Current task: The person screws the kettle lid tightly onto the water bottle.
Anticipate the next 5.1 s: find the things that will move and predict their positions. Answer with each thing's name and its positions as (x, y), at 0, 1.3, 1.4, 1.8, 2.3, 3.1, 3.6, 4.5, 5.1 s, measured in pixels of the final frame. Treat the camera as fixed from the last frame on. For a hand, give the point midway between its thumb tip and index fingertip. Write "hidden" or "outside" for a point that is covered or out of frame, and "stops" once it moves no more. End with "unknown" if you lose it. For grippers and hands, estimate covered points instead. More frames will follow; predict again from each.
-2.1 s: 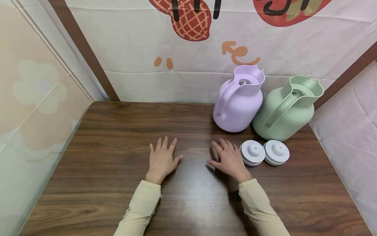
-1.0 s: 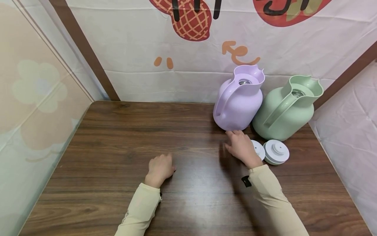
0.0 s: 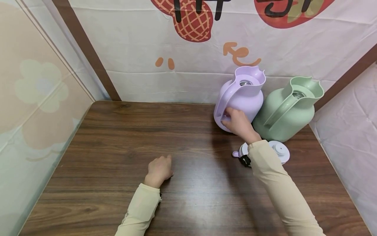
purple thermos kettle: (239, 103) (237, 103) (237, 103) (234, 104) (226, 105) (214, 107) (203, 109) (196, 111) (196, 111)
right hand: (215, 118) (214, 117) (214, 117) (212, 120) (207, 125) (197, 131) (190, 135) (186, 138) (187, 138)

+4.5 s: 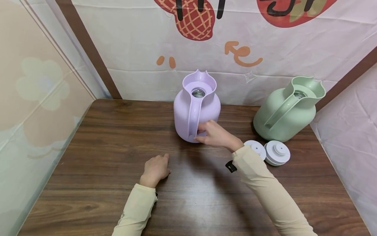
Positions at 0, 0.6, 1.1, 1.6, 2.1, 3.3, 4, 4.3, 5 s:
purple and white kettle lid: (256, 149) (256, 149) (256, 149) (256, 149) (256, 149) (251, 153) (247, 153) (247, 150) (245, 136)
left hand: (161, 166) (164, 162) (168, 154) (177, 143) (181, 139) stops
right hand: (186, 137) (187, 137) (188, 137) (201, 137) (228, 142) (240, 150) (238, 149) (238, 146) (238, 133)

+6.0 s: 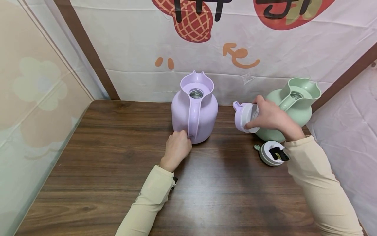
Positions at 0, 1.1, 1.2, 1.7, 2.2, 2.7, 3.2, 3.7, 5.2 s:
purple and white kettle lid: (246, 117) (246, 98) (246, 96) (243, 87) (232, 76) (216, 71) (201, 68) (193, 71) (184, 71)
right hand: (242, 115) (243, 97) (242, 95) (238, 86) (229, 76) (213, 74) (201, 69) (191, 72) (183, 72)

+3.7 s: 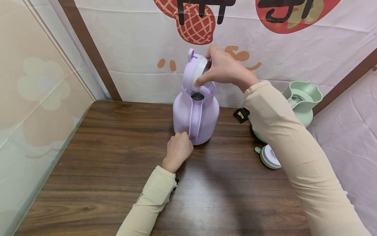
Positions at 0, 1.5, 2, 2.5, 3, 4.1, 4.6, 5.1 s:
purple and white kettle lid: (195, 72) (187, 72) (189, 73) (193, 74) stops
right hand: (193, 73) (185, 73) (188, 74) (191, 76) (194, 79) (194, 79) (191, 77) (193, 80)

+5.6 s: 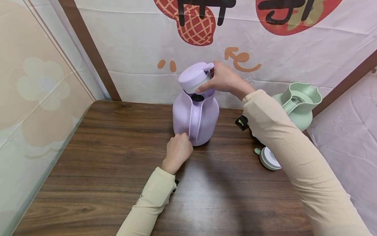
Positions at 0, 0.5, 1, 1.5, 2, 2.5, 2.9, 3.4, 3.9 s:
purple and white kettle lid: (194, 78) (195, 79) (196, 80) (196, 80) (197, 82) (197, 83) (197, 84) stops
right hand: (194, 81) (195, 83) (198, 84) (198, 87) (198, 92) (200, 94) stops

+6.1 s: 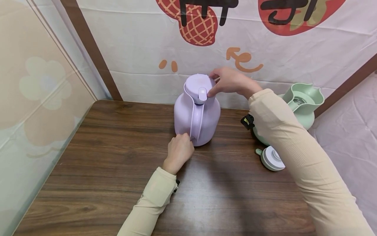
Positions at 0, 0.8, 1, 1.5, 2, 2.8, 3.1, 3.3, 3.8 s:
right hand: (200, 88) (204, 93) (205, 94) (204, 88) (202, 90) (207, 93) (205, 88) (204, 87) (205, 93)

